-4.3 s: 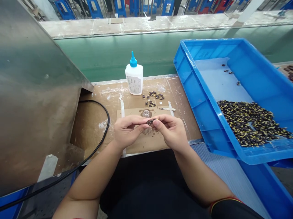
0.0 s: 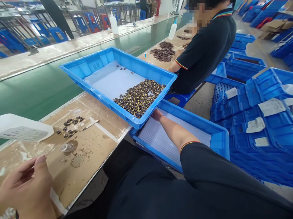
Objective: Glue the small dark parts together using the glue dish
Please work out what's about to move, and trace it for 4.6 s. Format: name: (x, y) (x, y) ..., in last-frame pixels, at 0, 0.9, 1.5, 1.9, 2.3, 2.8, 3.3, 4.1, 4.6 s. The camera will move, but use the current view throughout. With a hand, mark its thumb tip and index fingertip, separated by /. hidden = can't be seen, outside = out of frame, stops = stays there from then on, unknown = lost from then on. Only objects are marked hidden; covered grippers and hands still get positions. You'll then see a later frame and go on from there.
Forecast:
right hand: (149, 117)/(151, 114) (148, 136)/(145, 132) (113, 115)/(120, 138) (90, 128)/(103, 141) (77, 139)/(88, 156) (81, 137)/(88, 159) (79, 136)/(88, 160) (76, 135)/(92, 156) (78, 137)/(93, 158)

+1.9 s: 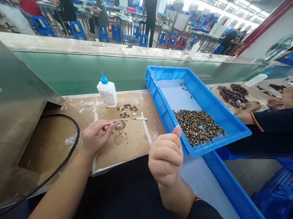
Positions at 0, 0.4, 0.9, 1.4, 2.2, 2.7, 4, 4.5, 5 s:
left hand: (112, 125)/(112, 125) (138, 162)/(138, 149) (137, 161)/(144, 157) (134, 162)/(141, 158) (127, 155)/(135, 152) (126, 157)/(131, 151) (123, 156)/(128, 154) (122, 158)/(128, 161) (120, 157)/(126, 160)
right hand: (179, 135)/(176, 150) (159, 132)/(158, 153) (154, 131)/(154, 154) (155, 129)/(155, 155) (156, 128)/(155, 153) (155, 130)/(151, 154) (169, 130)/(154, 156) (178, 147)/(155, 165) (163, 128)/(153, 153)

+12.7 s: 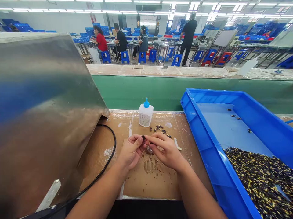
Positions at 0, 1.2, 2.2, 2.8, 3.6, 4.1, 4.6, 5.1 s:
small dark brown shell piece: (144, 138) (150, 148) hidden hidden (143, 144) (140, 141) (137, 138) (137, 136)
left hand: (143, 138)/(141, 140) (148, 151)/(151, 153) (153, 150)/(148, 132) (151, 149)/(148, 144) (142, 146)/(141, 145) (138, 142)/(137, 142) (136, 139)/(135, 138) (136, 138)/(135, 137)
right hand: (152, 145)/(144, 137) (150, 152)/(147, 151) (152, 146)/(146, 141) (153, 145)/(146, 142) (154, 138)/(154, 141) (153, 140)/(152, 135) (164, 130)/(161, 127) (178, 146)/(180, 135)

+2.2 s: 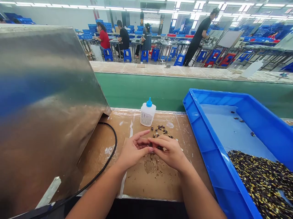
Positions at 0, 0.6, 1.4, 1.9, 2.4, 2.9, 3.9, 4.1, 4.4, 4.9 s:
small dark brown shell piece: hidden hidden (145, 144) (141, 140) (139, 137) (139, 135) stops
small black and yellow part: hidden hidden hidden hidden hidden hidden (160, 146) (156, 145) (154, 145) (152, 145)
left hand: (154, 150)/(150, 132) (153, 149)/(149, 144) (144, 145)/(142, 144) (140, 141)/(139, 141) (138, 138)/(137, 137) (138, 137)/(136, 136) (138, 137)/(138, 135) stops
right hand: (153, 146)/(147, 141) (154, 145)/(148, 141) (156, 138)/(155, 141) (155, 140)/(153, 134) (166, 130)/(163, 126) (180, 147)/(182, 135) (164, 148)/(160, 146) (160, 144)/(156, 145) (157, 144)/(153, 145) (156, 145)/(153, 147)

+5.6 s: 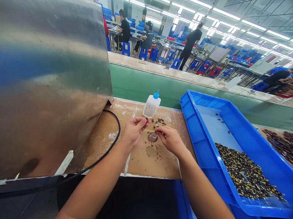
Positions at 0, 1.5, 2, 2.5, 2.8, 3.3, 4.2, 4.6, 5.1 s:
small dark brown shell piece: (146, 119) (152, 125) (155, 127) stops
small black and yellow part: (154, 133) (159, 127) (158, 129) (158, 129) (158, 129) (158, 129) hidden hidden hidden
left hand: (148, 120)/(145, 120) (152, 125)/(150, 126) (155, 128)/(153, 128) (156, 128)/(153, 127) (157, 129)/(153, 128) (157, 129)/(153, 128) (153, 130)/(159, 125) stops
right hand: (158, 132)/(154, 133) (160, 131)/(161, 127) (160, 132)/(160, 129) (160, 133)/(160, 129) (161, 133)/(160, 128) (161, 132)/(159, 128) (158, 131)/(157, 127) stops

